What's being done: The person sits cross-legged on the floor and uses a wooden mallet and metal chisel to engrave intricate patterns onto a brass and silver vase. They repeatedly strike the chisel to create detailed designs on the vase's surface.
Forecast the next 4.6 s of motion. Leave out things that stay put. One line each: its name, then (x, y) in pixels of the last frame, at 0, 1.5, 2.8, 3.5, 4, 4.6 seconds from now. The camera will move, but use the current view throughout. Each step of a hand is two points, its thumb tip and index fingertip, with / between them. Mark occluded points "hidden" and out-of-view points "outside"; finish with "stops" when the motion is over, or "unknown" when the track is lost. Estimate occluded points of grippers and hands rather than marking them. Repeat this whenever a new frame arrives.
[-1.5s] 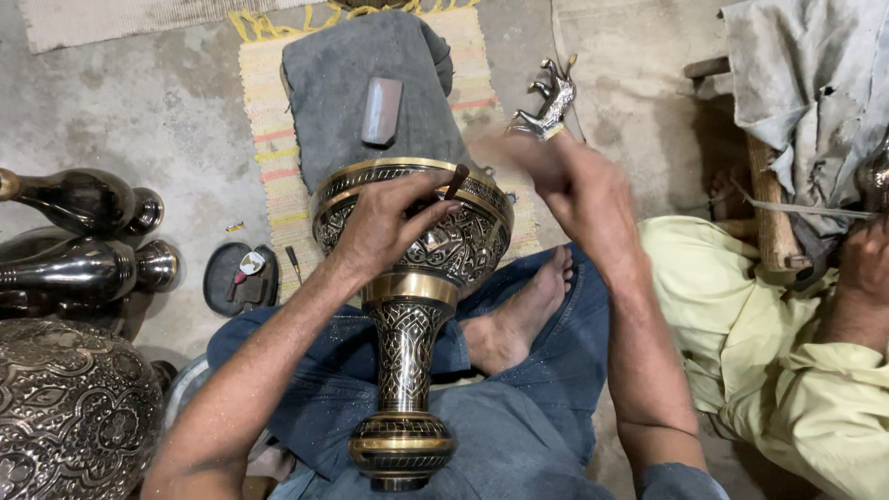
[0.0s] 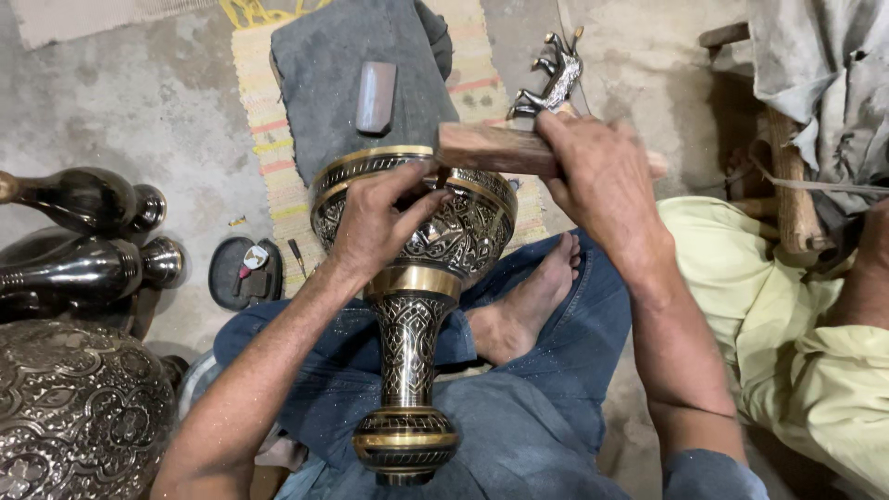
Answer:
wooden mallet stick: (542, 154) (541, 125) (540, 150) (538, 139) (522, 139) (529, 103)
small metal chisel: (439, 179) (437, 171) (431, 182) (429, 175) (425, 173) (422, 174)
left hand: (444, 199)/(436, 164) (440, 199)/(433, 162) (437, 200)/(425, 167) (434, 197)/(422, 163) stops
right hand: (549, 162)/(547, 132) (548, 158)/(554, 122) (544, 159)/(544, 132) (540, 150)/(544, 119) (528, 153)/(525, 119) (531, 135)/(531, 98)

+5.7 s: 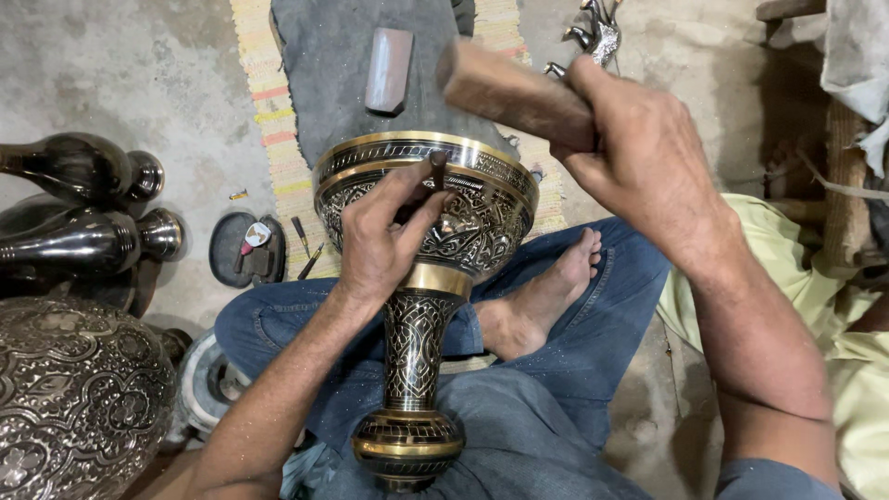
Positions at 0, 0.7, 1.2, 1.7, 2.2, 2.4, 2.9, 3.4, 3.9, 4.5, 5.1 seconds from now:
wooden mallet stick: (556, 111) (553, 108) (546, 117) (563, 123) (543, 109) (547, 108) (544, 98) (542, 113) (536, 106) (569, 122) (528, 112)
right hand: (573, 140)/(579, 100) (564, 143)/(576, 104) (560, 137)/(570, 97) (559, 140)/(561, 97) (559, 132)/(562, 95) (562, 131)/(558, 86) (552, 129)/(561, 94) (543, 132)/(554, 97) (553, 133)/(553, 96) (553, 131)/(551, 100) (544, 141)/(548, 98)

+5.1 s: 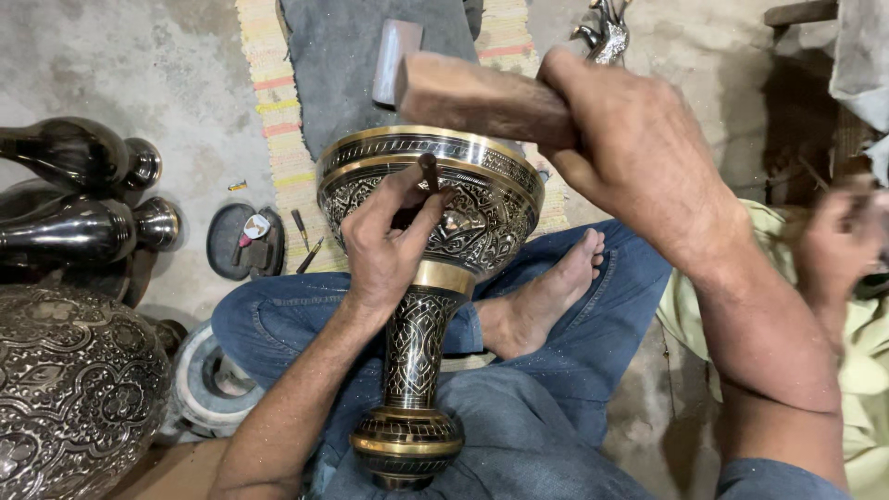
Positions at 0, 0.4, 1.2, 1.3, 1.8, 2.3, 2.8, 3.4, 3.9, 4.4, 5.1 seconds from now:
wooden mallet stick: (538, 111) (555, 113) (535, 116) (539, 106) (559, 118) (553, 119) (537, 113) (551, 124) (548, 124) (524, 121) (506, 124)
small metal chisel: (431, 176) (429, 179) (419, 180) (422, 182) (423, 190) (422, 187) (420, 184) (419, 193) (415, 191) stops
left hand: (437, 200)/(425, 171) (440, 196)/(426, 167) (433, 196)/(418, 170) (434, 197)/(418, 167) (435, 200)/(419, 174) (433, 201)/(418, 178) (435, 202)/(415, 176) (431, 200)/(418, 181) (432, 205)/(417, 188) stops
right hand: (552, 141)/(558, 98) (552, 131)/(560, 93) (537, 133)/(532, 86) (541, 129)/(530, 82) (527, 131)/(527, 86) (538, 124)/(528, 91) (533, 124)/(529, 87) (530, 140)/(526, 101) (530, 130)/(522, 97) (529, 134)/(519, 97) (525, 143)/(518, 102)

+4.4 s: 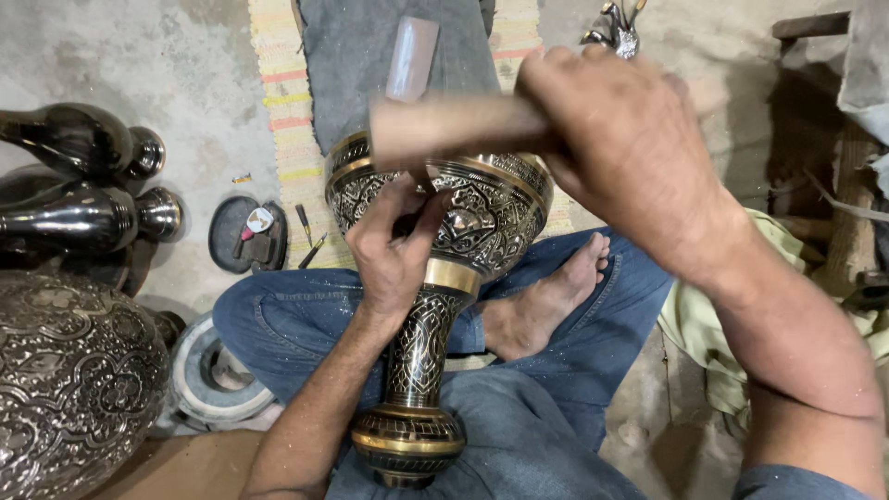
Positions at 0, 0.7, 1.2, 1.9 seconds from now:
wooden mallet stick: (549, 119) (529, 121) (561, 124) (530, 110)

